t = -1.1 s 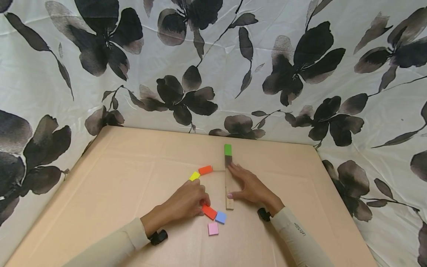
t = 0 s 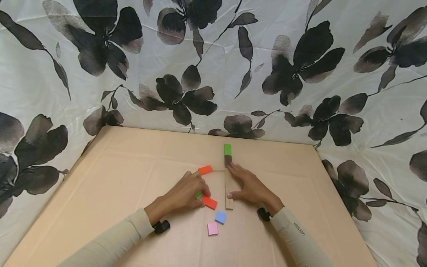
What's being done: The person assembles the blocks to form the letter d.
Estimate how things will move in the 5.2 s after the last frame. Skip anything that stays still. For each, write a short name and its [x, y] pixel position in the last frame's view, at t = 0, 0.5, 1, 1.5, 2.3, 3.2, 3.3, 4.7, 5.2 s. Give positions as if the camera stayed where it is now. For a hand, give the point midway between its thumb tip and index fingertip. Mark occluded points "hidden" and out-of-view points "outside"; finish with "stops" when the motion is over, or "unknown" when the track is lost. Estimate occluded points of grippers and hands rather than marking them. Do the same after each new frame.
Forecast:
blue square block: [221, 217] [221, 217] [221, 217] [221, 217] [221, 217] [221, 208] [221, 207] stops
left hand: [205, 203] [205, 202] [205, 201] [204, 201] [217, 209] [221, 209] [221, 207] [214, 204] [215, 204]

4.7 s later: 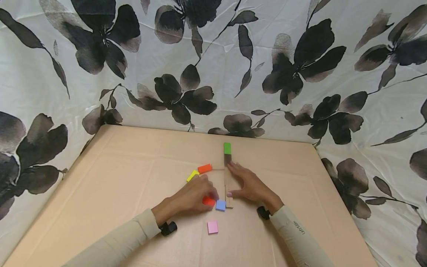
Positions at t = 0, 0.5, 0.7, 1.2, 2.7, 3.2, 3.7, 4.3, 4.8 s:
left hand: [214, 206] [214, 205] [214, 205] [216, 205] [214, 205] [215, 205] [214, 206] [207, 201] [199, 200]

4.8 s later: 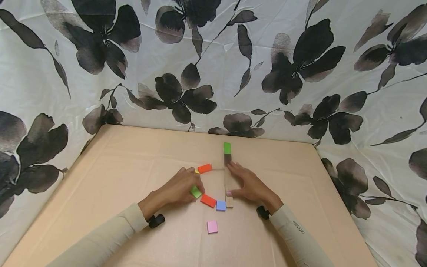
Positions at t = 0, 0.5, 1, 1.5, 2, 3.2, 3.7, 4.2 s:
yellow rectangular block: [197, 172] [195, 175] [193, 177] stops
left hand: [198, 198] [199, 199] [200, 199] [194, 186] [192, 180] [192, 178] [198, 166] [201, 166]

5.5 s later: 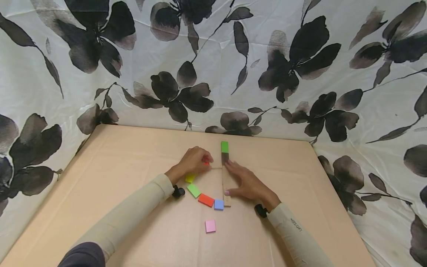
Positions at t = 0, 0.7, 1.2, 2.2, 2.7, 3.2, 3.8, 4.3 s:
pink square block: [210, 226] [210, 226] [210, 226] [210, 226] [210, 226] [210, 226] [211, 225] [220, 226]
left hand: [210, 165] [213, 164] [222, 177] [216, 189] [219, 206] [219, 206] [213, 225] [221, 230]

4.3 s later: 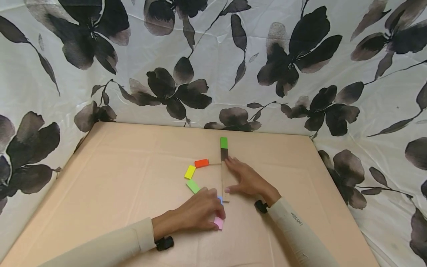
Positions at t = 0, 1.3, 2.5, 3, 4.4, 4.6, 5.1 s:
pink square block: [219, 222] [227, 209] stops
left hand: [220, 227] [230, 214] [230, 214] [231, 213] [213, 173] [210, 164] [211, 162]

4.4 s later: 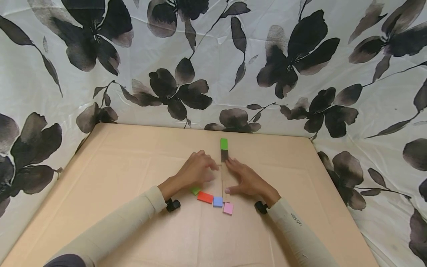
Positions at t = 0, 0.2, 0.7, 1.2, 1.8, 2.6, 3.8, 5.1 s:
left hand: [214, 173] [211, 165] [211, 162] [211, 162] [205, 164] [205, 165] [188, 171] [190, 171]

